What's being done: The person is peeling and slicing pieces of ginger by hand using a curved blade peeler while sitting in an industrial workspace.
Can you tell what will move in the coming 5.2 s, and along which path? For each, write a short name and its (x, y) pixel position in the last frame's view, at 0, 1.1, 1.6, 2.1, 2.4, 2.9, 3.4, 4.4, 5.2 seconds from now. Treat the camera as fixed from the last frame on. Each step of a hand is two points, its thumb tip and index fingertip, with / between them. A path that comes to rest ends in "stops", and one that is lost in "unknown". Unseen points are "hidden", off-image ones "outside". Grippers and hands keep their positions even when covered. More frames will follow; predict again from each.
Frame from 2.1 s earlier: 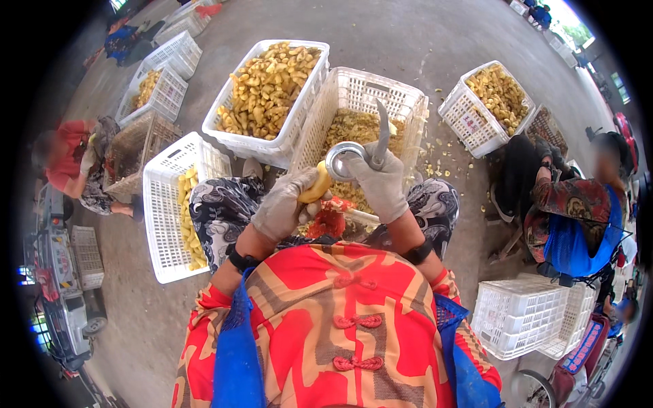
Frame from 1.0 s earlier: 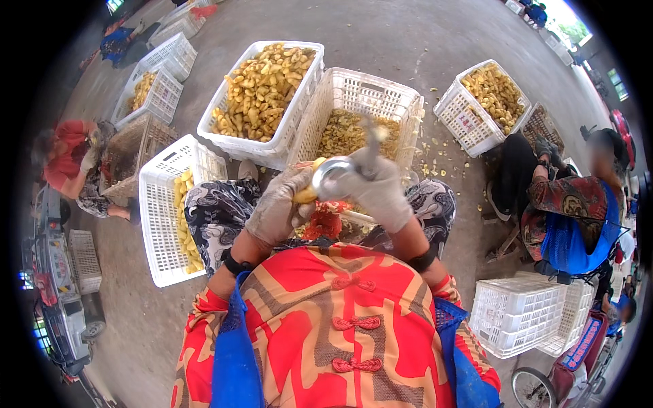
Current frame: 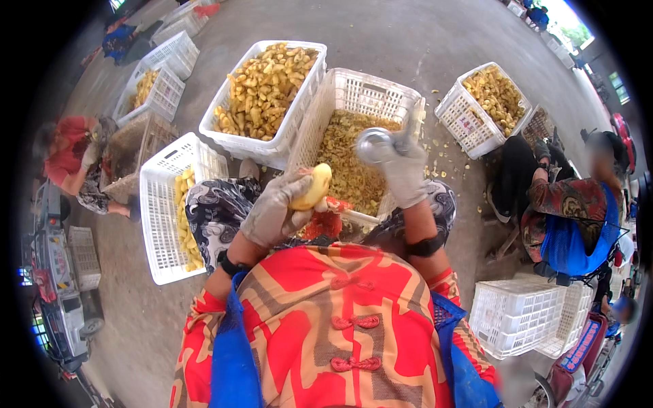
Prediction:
curved knife with round metal peeler: (395, 144) (364, 159) (398, 144) (377, 154) (343, 174) (400, 143) (339, 198) (333, 186) (355, 169)
slender curved ginger piece: (314, 187) (314, 176) (315, 181) (316, 185) (307, 184) (306, 188) (322, 188) (312, 176) (306, 163)
left hand: (308, 172)/(323, 177) (301, 165)/(313, 173) (306, 174)/(319, 173) (304, 167)/(325, 180) (309, 184)/(317, 169) (297, 174)/(318, 183) (318, 208)/(320, 181) (316, 186)/(312, 172) (314, 167)/(306, 148)
right hand: (374, 146)/(377, 144) (343, 162)/(350, 161) (379, 149)/(379, 146) (352, 153)/(354, 151) (330, 175)/(336, 169) (378, 140)/(379, 139) (348, 194)/(352, 183) (342, 184)/(347, 180) (335, 175)/(337, 174)

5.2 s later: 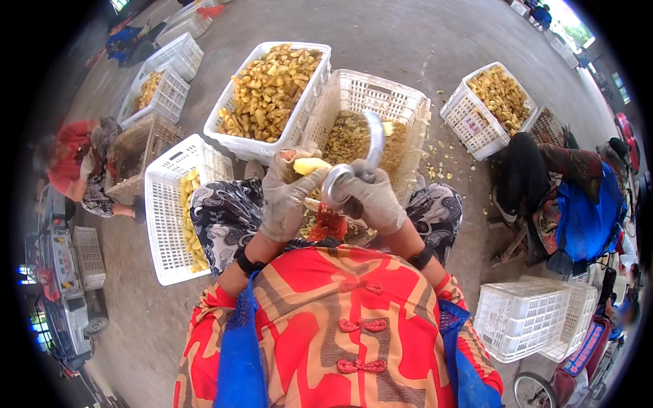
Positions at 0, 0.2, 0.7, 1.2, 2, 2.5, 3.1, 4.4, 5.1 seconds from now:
curved knife with round metal peeler: (360, 172) (383, 169) (369, 179) (341, 194) (353, 190) (348, 184) (345, 195) (345, 197) (356, 188)
slender curved ginger piece: (311, 166) (332, 182) (326, 171) (324, 169) (331, 181) (327, 174) (324, 170) (322, 170) (327, 179)
left hand: (319, 171)/(311, 151) (326, 179)/(328, 168) (308, 174)/(325, 159) (306, 176)/(321, 161) (312, 189)/(330, 165) (318, 187)/(326, 160) (311, 187)/(326, 162) (319, 195)/(325, 170) (307, 187)/(327, 168)
right hand: (340, 179)/(342, 178) (363, 173)/(364, 172) (364, 185)/(375, 176) (355, 195)/(357, 185) (361, 188)/(361, 179) (357, 184)/(363, 178) (351, 195)/(357, 188) (354, 194)/(357, 188) (357, 189)/(362, 184)

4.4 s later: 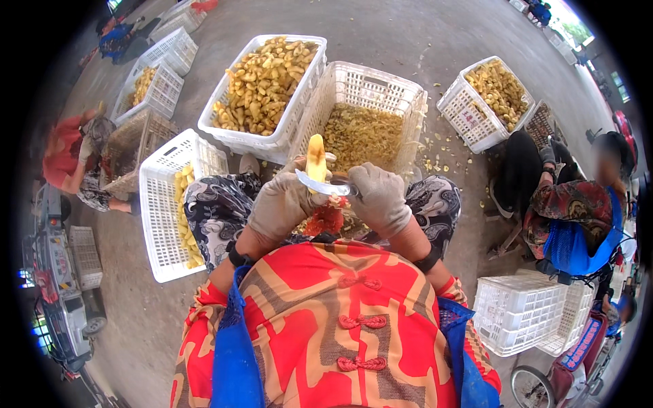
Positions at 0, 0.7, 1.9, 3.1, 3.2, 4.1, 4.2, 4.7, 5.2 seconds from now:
curved knife with round metal peeler: (341, 190) (351, 181) (355, 176) (346, 186) (347, 185) (353, 183) (351, 186) (341, 194) (360, 185)
left hand: (314, 188)/(319, 163) (301, 180)/(322, 161) (312, 174)/(325, 163) (319, 177)/(320, 156) stops
right hand: (350, 187)/(353, 181) (352, 182)/(357, 177) (338, 189)/(344, 188) (329, 197)/(329, 199) (328, 197)/(328, 198) (336, 189)/(338, 188) (334, 191)/(332, 190) (327, 209)/(326, 211) (344, 199)/(343, 193)

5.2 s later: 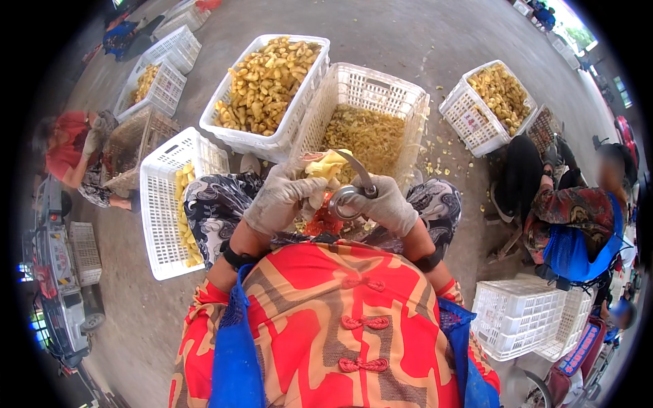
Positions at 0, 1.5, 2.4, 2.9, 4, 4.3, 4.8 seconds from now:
curved knife with round metal peeler: (360, 188) (354, 186) (385, 166) (404, 148) (388, 163) (401, 151) (400, 152)
slender curved ginger piece: (328, 166) (317, 156) (320, 162) (321, 174) (330, 174) (332, 173) (324, 169)
left hand: (320, 180)/(329, 160) (307, 166)/(318, 156) (312, 164)/(322, 156) (309, 173)/(318, 170) (323, 179)/(334, 170) (323, 182)/(327, 168) (310, 173)/(318, 163)
right hand: (344, 201)/(343, 195) (342, 196)/(350, 191) (365, 168)/(364, 165) (390, 145)/(394, 139) (364, 164)/(366, 159) (380, 152)/(381, 150) (383, 147)/(385, 142)

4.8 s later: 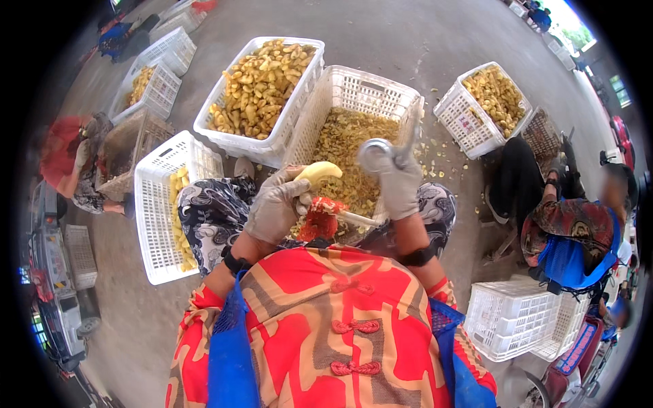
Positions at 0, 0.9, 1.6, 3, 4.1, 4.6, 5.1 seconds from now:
curved knife with round metal peeler: (394, 154) (391, 155) (378, 162) (386, 158) (384, 164) (373, 159) (350, 175)
slender curved ginger piece: (317, 172) (315, 191) (320, 185) (321, 195) (321, 182) (324, 185) (307, 176)
left hand: (302, 177)/(311, 166) (319, 209)/(308, 182) (321, 206)/(319, 169) (318, 204)/(313, 187) (325, 194)/(319, 165) (325, 198)/(316, 175) (317, 188)/(304, 164)
right hand: (376, 149)/(378, 144) (373, 159)/(373, 156) (358, 161)/(354, 164) (373, 163)/(377, 157) (359, 161)/(356, 161) (364, 157)/(367, 152) (353, 177)/(360, 172)

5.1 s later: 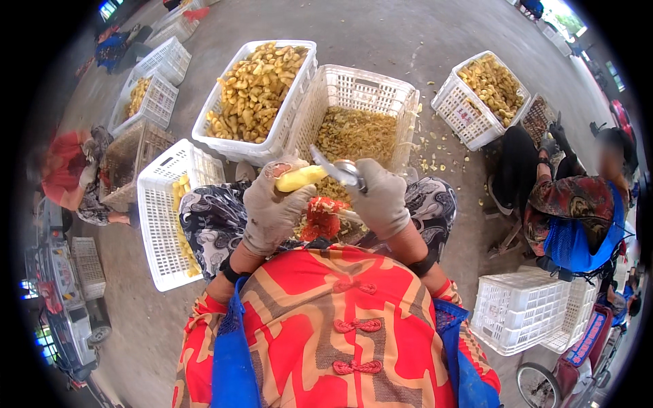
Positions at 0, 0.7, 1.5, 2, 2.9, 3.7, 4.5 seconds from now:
curved knife with round metal peeler: (345, 175) (378, 162) (373, 164) (370, 164) (362, 144) (351, 155) (336, 169)
slender curved ginger piece: (301, 178) (193, 164) hidden hidden hidden hidden hidden
plump ginger piece: hidden hidden hidden hidden (296, 162) (295, 176) (295, 165)
left hand: (311, 190)/(298, 166) (198, 168)/(196, 155) (254, 115)/(250, 111) (257, 125)/(256, 125) (304, 179)/(296, 148) (289, 167)/(298, 158) (277, 160)/(294, 152)
right hand: (349, 177)/(355, 171) (361, 165)/(367, 166) (358, 168)/(360, 166) (355, 167)/(355, 166) (343, 148)/(343, 146) (327, 157)/(327, 153) (320, 174)/(323, 169)

